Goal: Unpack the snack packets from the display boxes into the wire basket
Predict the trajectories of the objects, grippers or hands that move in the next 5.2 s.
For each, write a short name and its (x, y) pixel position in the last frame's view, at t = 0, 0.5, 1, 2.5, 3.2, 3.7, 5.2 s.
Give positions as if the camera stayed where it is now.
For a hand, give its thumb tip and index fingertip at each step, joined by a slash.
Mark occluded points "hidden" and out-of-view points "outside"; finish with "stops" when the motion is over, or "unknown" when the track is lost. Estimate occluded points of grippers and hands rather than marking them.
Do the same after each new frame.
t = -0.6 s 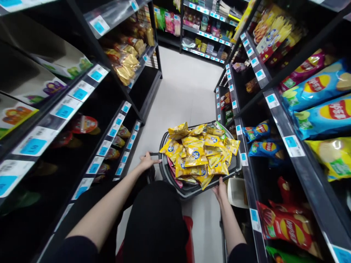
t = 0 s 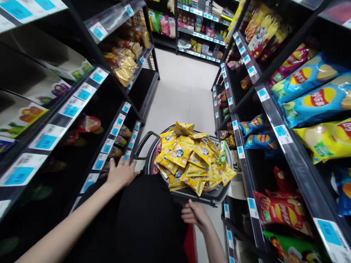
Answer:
yellow snack packet: (227, 174) (224, 183) (221, 177) (224, 169) (218, 174) hidden hidden
yellow snack packet: (203, 152) (203, 152) (203, 152) (203, 152) (203, 152) (202, 156) (203, 160)
left hand: (138, 169)/(136, 161) (99, 244)/(97, 220) (108, 236)/(108, 215) (110, 236)/(110, 215) stops
right hand: (191, 198)/(188, 205) (228, 182)/(231, 183) (220, 169)/(223, 167) (226, 175)/(229, 175) (218, 173)/(222, 173) (201, 166)/(203, 154) (206, 163)/(206, 158)

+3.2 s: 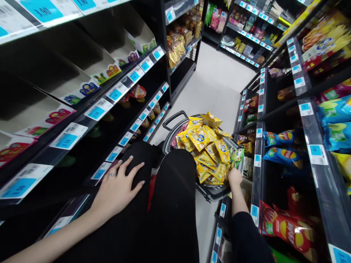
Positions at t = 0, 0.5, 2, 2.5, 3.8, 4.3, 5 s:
yellow snack packet: (223, 150) (219, 148) (220, 152) (226, 192) (231, 171) stops
right hand: (228, 170)/(231, 171) (218, 156)/(222, 146) (223, 155)/(223, 151) (232, 194)/(234, 196) (216, 178)/(216, 168) (211, 187)/(212, 177) (217, 178)/(218, 177)

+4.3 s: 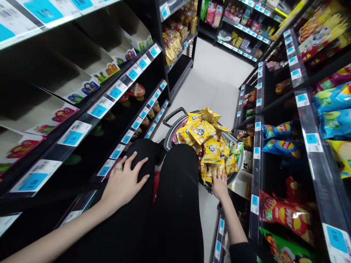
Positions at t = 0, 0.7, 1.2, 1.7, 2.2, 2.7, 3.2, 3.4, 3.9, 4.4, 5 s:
yellow snack packet: (215, 170) (218, 171) (221, 165) hidden hidden hidden hidden hidden hidden hidden hidden
yellow snack packet: (212, 150) (212, 150) (212, 150) (209, 152) (212, 159) (208, 161) (208, 161) (208, 161) (208, 161) hidden hidden
yellow snack packet: hidden hidden (225, 146) (225, 146) (225, 146) (224, 147) (233, 154) (231, 152) (231, 160) (228, 160) hidden
yellow snack packet: hidden (201, 132) (201, 132) (201, 132) (201, 132) (201, 132) (201, 132) (201, 132) (201, 132) (208, 145) (216, 160)
right hand: (212, 179)/(213, 170) (218, 171)/(219, 170) (213, 167)/(221, 160) (211, 158)/(217, 156) (208, 162)/(215, 158) (215, 155)/(218, 152) (238, 155)/(240, 154) (225, 158)/(227, 156) (216, 159)/(222, 152) unknown

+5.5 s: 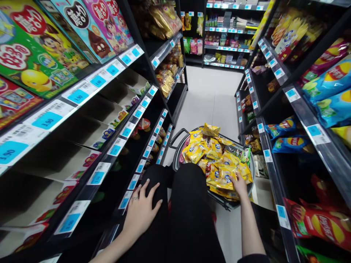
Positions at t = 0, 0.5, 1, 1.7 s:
yellow snack packet: (241, 172) (238, 154) (229, 146) (226, 143)
right hand: (232, 174)/(234, 173) (242, 149)/(244, 149) (231, 148)/(234, 144) (228, 147)/(230, 141)

